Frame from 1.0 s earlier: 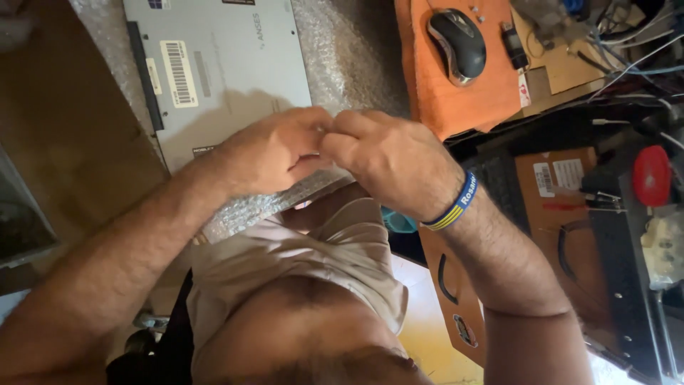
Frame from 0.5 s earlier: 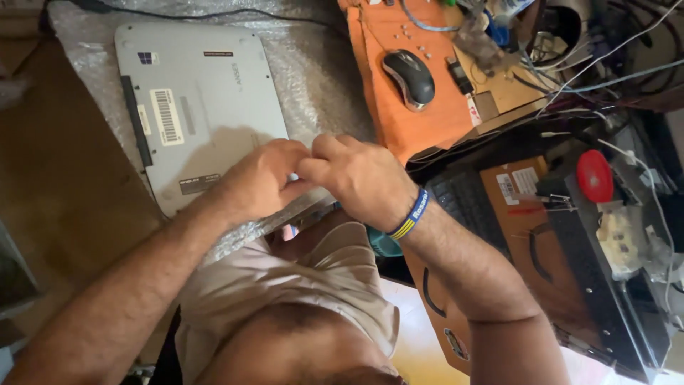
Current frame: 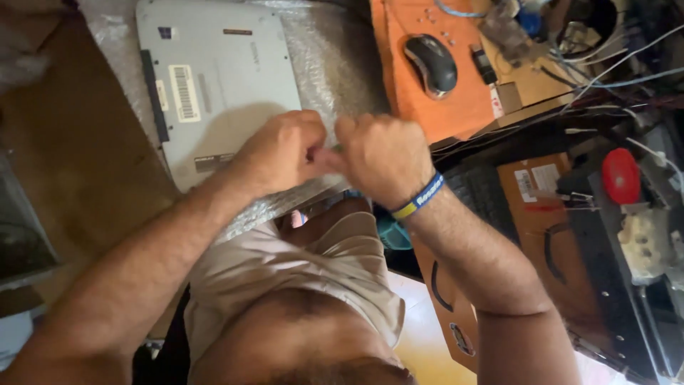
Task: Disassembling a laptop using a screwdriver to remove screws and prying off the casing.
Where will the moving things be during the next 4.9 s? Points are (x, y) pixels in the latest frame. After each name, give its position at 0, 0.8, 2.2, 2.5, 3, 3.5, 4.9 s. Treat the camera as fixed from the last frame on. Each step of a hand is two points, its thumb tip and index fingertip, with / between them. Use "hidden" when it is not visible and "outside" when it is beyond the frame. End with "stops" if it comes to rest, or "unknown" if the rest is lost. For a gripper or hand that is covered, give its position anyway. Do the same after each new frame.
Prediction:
green-handled screwdriver: hidden hidden (348, 142) (398, 153) (441, 172) (437, 124) hidden
small metal screw: hidden hidden (305, 152) (368, 99) (443, 37) hidden hidden
left hand: (336, 177)/(317, 154) (339, 183)/(324, 165) (312, 162)/(310, 151) (350, 94)/(346, 87) (446, 40)/(449, 35) (406, 28)/(403, 30) (316, 125)/(316, 115)
right hand: (324, 168)/(346, 142) (318, 163)/(334, 157) (348, 152)/(353, 132) (397, 166)/(398, 148) (439, 177)/(438, 166) (439, 131)/(445, 118) (310, 108)/(332, 101)

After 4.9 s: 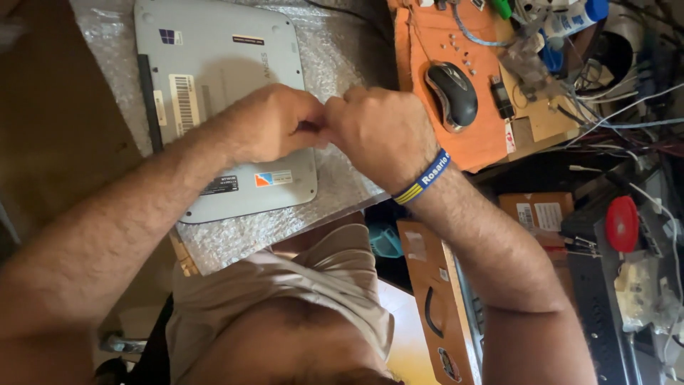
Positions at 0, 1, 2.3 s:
right hand: (322, 129)/(346, 125) (324, 143)/(342, 125) (325, 129)/(346, 121)

